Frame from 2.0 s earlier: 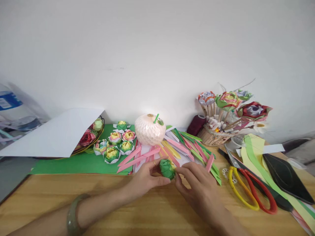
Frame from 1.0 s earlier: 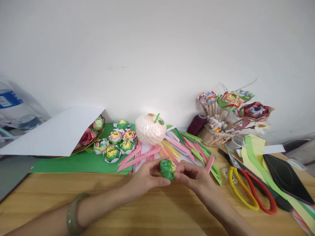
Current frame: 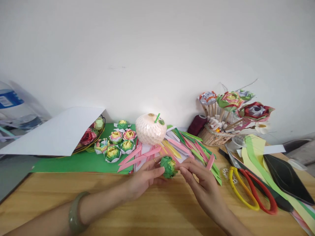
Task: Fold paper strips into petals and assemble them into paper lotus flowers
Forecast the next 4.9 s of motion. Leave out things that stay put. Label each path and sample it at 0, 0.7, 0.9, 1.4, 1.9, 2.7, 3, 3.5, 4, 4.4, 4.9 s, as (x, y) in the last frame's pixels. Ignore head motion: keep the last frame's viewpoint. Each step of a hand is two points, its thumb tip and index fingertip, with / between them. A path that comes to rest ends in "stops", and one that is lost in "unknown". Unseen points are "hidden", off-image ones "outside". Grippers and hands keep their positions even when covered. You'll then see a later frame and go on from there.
left hand: (166, 168)/(170, 158) (169, 173)/(171, 158) (167, 170)/(170, 159) (166, 166)/(169, 162) (163, 161)/(170, 167) (167, 170)/(169, 161) (165, 166)/(171, 162) (166, 168)/(171, 163) (169, 171)/(172, 164) (169, 172)/(171, 162) (169, 174)/(170, 162)
right hand: (181, 168)/(176, 175) (177, 170)/(176, 177) (181, 172)/(175, 170) (181, 176)/(171, 169) (179, 174)/(175, 175) (176, 172)/(174, 175) (177, 169)/(176, 169) (176, 171)/(175, 174) (180, 171)/(176, 172) (178, 171)/(174, 175) (173, 169)/(173, 178)

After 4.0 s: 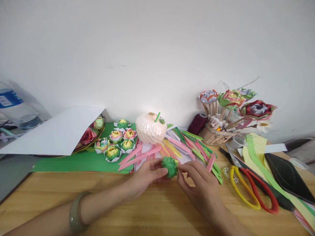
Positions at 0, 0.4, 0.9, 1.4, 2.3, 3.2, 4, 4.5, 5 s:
left hand: (170, 170)/(173, 163) (170, 171)/(172, 162) (170, 174)/(171, 162) (170, 172)/(172, 163) (171, 177)/(172, 165) (172, 179)/(174, 168) (171, 176)/(172, 164) (170, 176)/(167, 157) (168, 177)/(167, 156)
right hand: (181, 170)/(176, 171) (179, 170)/(175, 174) (174, 168)/(173, 178) (176, 168)/(175, 178) (172, 173)/(178, 180) (173, 180)/(179, 185) (171, 175)/(176, 179) (177, 177)/(172, 174) (178, 177)/(171, 172)

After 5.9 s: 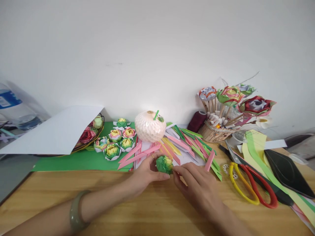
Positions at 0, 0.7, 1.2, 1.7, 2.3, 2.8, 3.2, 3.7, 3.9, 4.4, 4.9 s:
green and yellow paper lotus: (164, 165) (163, 162) (164, 165) (165, 166) (164, 164) (165, 168) (166, 169) (166, 169) (166, 168) (165, 167) (167, 174)
left hand: (173, 178)/(168, 156) (169, 173)/(166, 154) (174, 179)/(168, 157) (174, 179)/(167, 160) (171, 177)/(166, 156) (173, 182)/(170, 159) (174, 186)/(170, 161) (174, 185)/(170, 161) (173, 182)/(169, 160) (173, 183)/(168, 160) (174, 194)/(171, 165)
right hand: (177, 170)/(173, 172) (174, 176)/(168, 172) (174, 172)/(171, 172) (177, 171)/(174, 174) (172, 166)/(170, 171) (173, 170)/(171, 177) (176, 171)/(171, 176) (178, 172)/(172, 176) (178, 171)/(171, 173) (175, 170)/(169, 175) (174, 178)/(173, 184)

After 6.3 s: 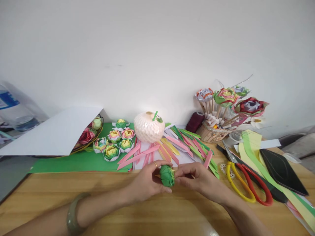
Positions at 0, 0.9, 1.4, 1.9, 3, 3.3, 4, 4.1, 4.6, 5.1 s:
green and yellow paper lotus: (167, 176) (168, 176) (162, 163) (162, 163) (167, 167) stops
left hand: (174, 195)/(171, 166) (173, 195)/(172, 167) (170, 175)/(164, 157) (170, 175)/(164, 155) (169, 174)/(169, 157) (168, 173)/(168, 157) (169, 173)/(167, 156) (169, 173)/(168, 156) stops
right hand: (175, 180)/(171, 186) (171, 181)/(175, 186) (175, 170)/(167, 166) (174, 177)/(167, 169) (175, 168)/(175, 177) (176, 170)/(175, 176) (174, 168)/(174, 177) (176, 168)/(173, 176) (177, 167)/(175, 177) (177, 169)/(171, 172)

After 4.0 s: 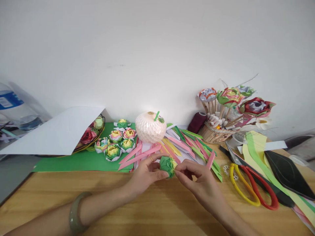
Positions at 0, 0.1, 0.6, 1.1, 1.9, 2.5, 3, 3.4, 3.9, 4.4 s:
left hand: (170, 175)/(169, 157) (170, 174)/(170, 157) (169, 172)/(169, 156) (169, 172)/(169, 157) (171, 175)/(169, 159) (171, 174)/(169, 157) (169, 170)/(170, 159) (169, 173)/(170, 159) (170, 173)/(169, 157) (166, 167)/(169, 158)
right hand: (176, 169)/(176, 179) (178, 169)/(175, 178) (179, 169)/(177, 179) (179, 170)/(173, 174) (173, 171)/(173, 178) (174, 170)/(176, 179) (182, 164)/(181, 175) (179, 171)/(176, 173) (177, 165)/(177, 176) (182, 162)/(180, 172)

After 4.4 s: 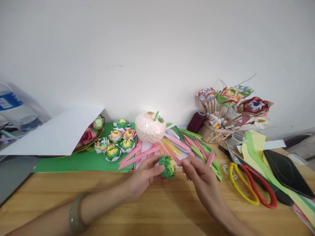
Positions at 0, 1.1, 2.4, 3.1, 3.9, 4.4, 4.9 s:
left hand: (166, 166)/(169, 158) (164, 167)/(173, 157) (163, 163)/(167, 155) (164, 165)/(167, 157) (166, 169)/(167, 159) (163, 162)/(166, 151) (164, 174)/(168, 159)
right hand: (182, 161)/(180, 172) (177, 171)/(176, 178) (172, 174)/(172, 170) (170, 172)/(174, 178) (169, 174)/(175, 181) (168, 177)/(174, 158) (167, 180)/(174, 173)

